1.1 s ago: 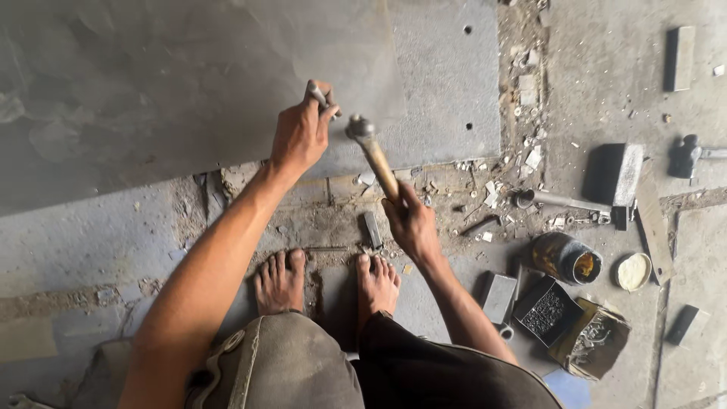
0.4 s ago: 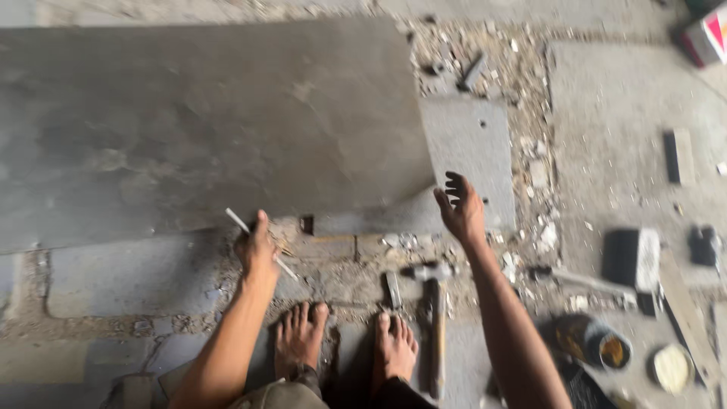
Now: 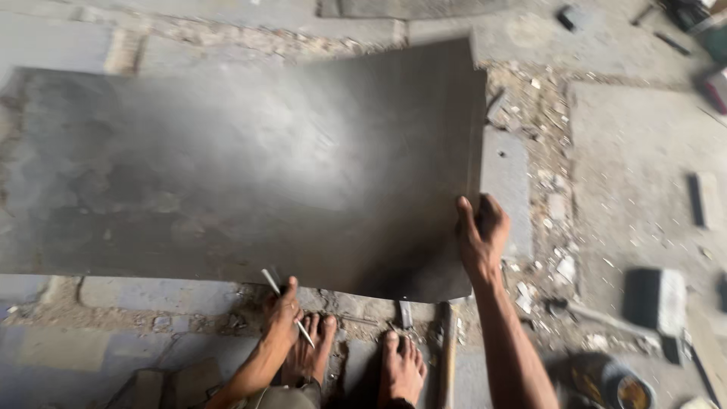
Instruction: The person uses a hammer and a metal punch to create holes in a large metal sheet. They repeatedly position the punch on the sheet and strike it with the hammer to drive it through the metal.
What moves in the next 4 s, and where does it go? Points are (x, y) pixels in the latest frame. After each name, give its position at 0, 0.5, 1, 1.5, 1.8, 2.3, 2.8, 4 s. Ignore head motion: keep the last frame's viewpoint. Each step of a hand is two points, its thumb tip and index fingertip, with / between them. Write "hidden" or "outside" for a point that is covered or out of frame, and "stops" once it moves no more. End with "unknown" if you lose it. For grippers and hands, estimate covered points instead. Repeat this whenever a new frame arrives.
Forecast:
large grey metal sheet: (250, 176) (417, 80) (389, 127) (405, 135) (406, 139) (407, 133) stops
wooden-handled ball-peen hammer: (446, 347) (446, 347) (446, 347) (446, 347) (446, 347) (419, 295) (418, 287) (401, 207)
thin metal punch: (289, 308) (253, 158) (291, 196) (322, 188) (323, 192) (311, 190) (310, 193) hidden
left hand: (295, 281)/(289, 298) (275, 150)/(271, 159) (315, 202)/(309, 201) (337, 198)/(324, 207) (340, 201)/(328, 208) (326, 187)/(319, 195) (313, 188)/(293, 174) (373, 227)/(380, 221)
right hand: (466, 206)/(475, 224) (441, 232)/(450, 231) (412, 232)/(404, 230) (439, 324)/(438, 318) (432, 339)/(434, 332) (428, 352)/(444, 331) (430, 351)/(429, 333) (445, 323)/(461, 289)

